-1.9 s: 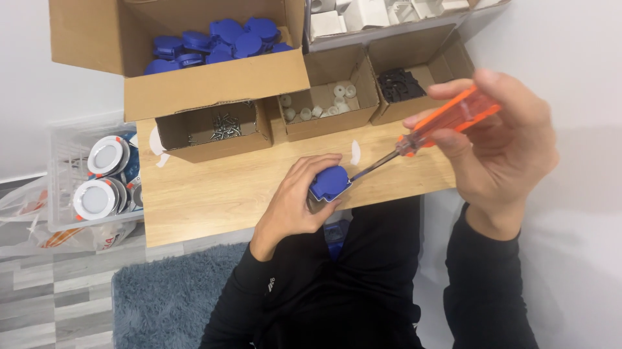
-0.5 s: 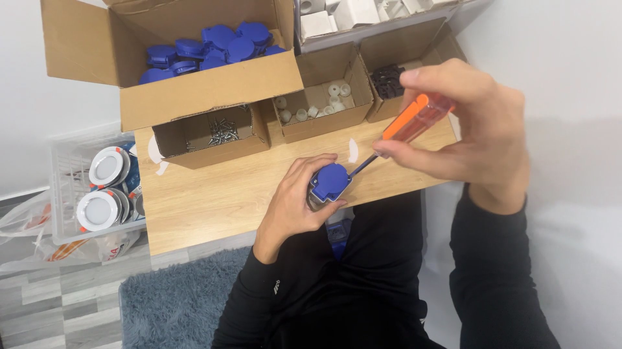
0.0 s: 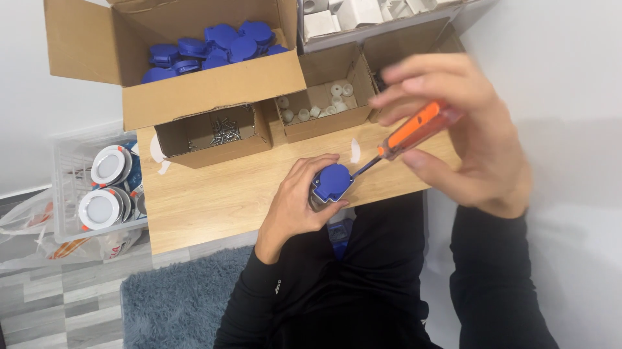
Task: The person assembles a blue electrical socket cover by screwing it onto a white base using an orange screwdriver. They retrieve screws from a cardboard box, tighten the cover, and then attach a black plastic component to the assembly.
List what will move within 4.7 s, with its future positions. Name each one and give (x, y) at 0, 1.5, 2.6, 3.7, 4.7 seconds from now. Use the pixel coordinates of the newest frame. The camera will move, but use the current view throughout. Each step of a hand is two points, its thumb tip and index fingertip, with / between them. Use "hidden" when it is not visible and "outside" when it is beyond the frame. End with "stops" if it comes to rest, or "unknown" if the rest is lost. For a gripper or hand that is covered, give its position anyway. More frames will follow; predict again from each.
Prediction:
orange-handled screwdriver: (406, 135) (404, 156) (398, 145) (402, 142) (514, 158)
right hand: (400, 146)/(411, 93) (392, 172)/(401, 141) (365, 158)/(381, 111) (371, 145)/(389, 111) (516, 135)/(580, 131)

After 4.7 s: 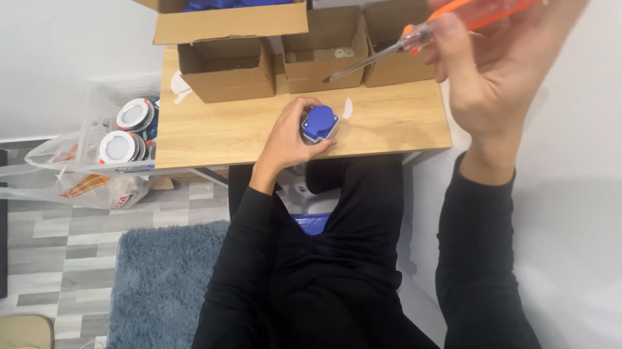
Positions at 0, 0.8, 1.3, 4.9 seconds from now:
orange-handled screwdriver: (437, 29) outside (252, 30) outside
left hand: (335, 144)/(320, 110) (423, 236)/(470, 235) (436, 193)/(458, 188) outside
right hand: (439, 9)/outside outside (247, 39)/(259, 38) outside

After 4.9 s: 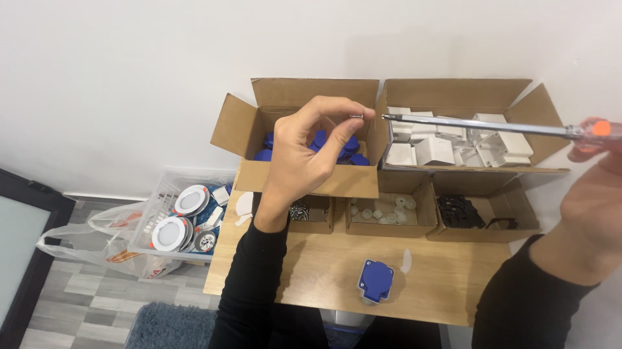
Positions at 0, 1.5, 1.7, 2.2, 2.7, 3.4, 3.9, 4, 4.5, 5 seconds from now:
orange-handled screwdriver: (554, 131) (547, 127) (535, 165) (490, 222) (472, 234) (429, 215) (426, 209) (433, 211) (423, 228) (420, 227)
small metal screw: (356, 116) (365, 138) (375, 177) (396, 260) (396, 258) (384, 244) (384, 232) (385, 231) hidden hidden
left hand: (357, 120)/(363, 115) (376, 146)/(370, 135) (389, 194)/(384, 176) (360, 301)/(394, 285) (393, 305)/(382, 263) (381, 304)/(392, 267) (380, 295)/(387, 262) stops
right hand: outside/(602, 135) outside/(611, 115) (600, 152)/(572, 132) (488, 217)/(471, 212) (470, 238)/(468, 226) (429, 235)/(418, 182) (428, 232)/(406, 176) (443, 218)/(413, 174) (395, 242)/(424, 220) (444, 231)/(398, 198)

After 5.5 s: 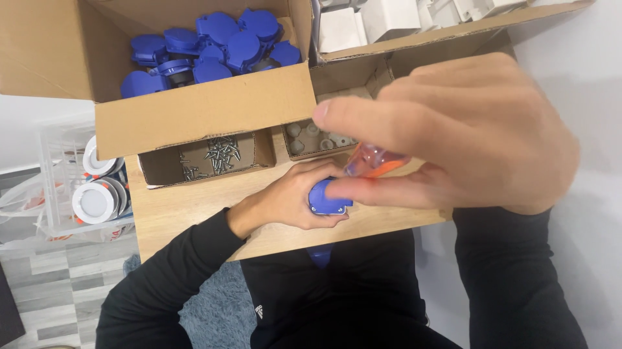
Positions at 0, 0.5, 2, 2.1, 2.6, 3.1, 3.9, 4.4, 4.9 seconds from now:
orange-handled screwdriver: (371, 163) (381, 171) (365, 165) (373, 162) (381, 153) (399, 183) (381, 164) (394, 167) (391, 158)
right hand: (319, 180)/(335, 124) (385, 191)/(357, 145) (364, 192)/(336, 135) (407, 158)/(343, 125) (370, 170)/(347, 120) (423, 169)/(354, 163) (352, 238)/(363, 134) (401, 187)/(367, 136) (352, 179)/(391, 151)

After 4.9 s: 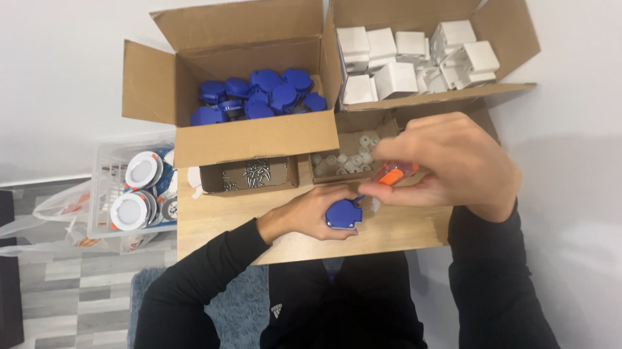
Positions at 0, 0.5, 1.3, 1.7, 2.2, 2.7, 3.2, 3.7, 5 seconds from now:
orange-handled screwdriver: (391, 176) (390, 191) (411, 198) (568, 221) outside (465, 174) (476, 194) (473, 163) (442, 139)
white socket base with blue cover: (343, 215) (344, 216) (345, 214) (351, 218) (364, 216) (352, 180) (357, 162) (353, 146) (357, 123)
left hand: (354, 236)/(358, 202) (355, 237)/(361, 201) (357, 234)/(359, 202) (365, 235)/(352, 204) (383, 248)/(373, 172) (366, 211)/(351, 133) (385, 193)/(355, 121) (385, 180)/(347, 114) (351, 165)/(321, 70)
right hand: (363, 189)/(391, 171) (408, 186)/(373, 188) (403, 224)/(400, 197) (594, 250)/(583, 203) (585, 147)/outside (411, 232)/(419, 131) (410, 165)/(406, 152) (389, 165)/(404, 140) (373, 159)/(397, 80)

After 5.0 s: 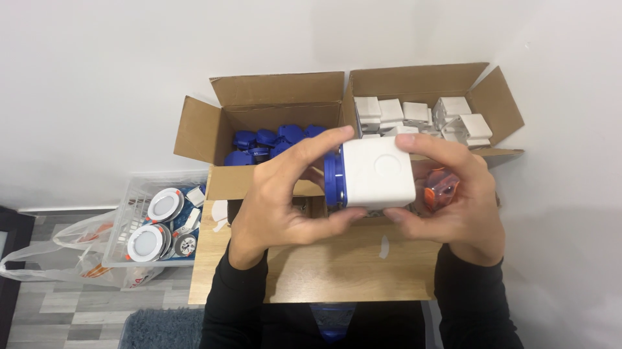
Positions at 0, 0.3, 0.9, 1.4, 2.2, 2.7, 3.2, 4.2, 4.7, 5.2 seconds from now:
orange-handled screwdriver: (439, 191) (430, 181) (438, 188) (431, 190) (443, 197) (423, 206) (312, 279) (261, 266) (263, 264) (275, 264)
white socket base with blue cover: (369, 174) (371, 178) (370, 178) (367, 181) (367, 184) (355, 175) (135, 185) (176, 227) (199, 215) hidden
left hand: (364, 207)/(344, 133) (353, 203)/(352, 153) (358, 208)/(351, 154) (370, 220)/(357, 141) (364, 226)/(357, 149) (348, 198)/(352, 158) (104, 178)/(146, 136) (158, 224)/(177, 222) (178, 207)/(185, 209) (290, 133)/(285, 119)
right hand: (382, 205)/(402, 143) (414, 210)/(390, 123) (387, 228)/(407, 133) (376, 216)/(394, 151) (391, 223)/(404, 144) (365, 210)/(392, 149) (293, 297)/(287, 255) (253, 275)/(242, 266) (255, 275)/(238, 267) (263, 275)/(251, 260)

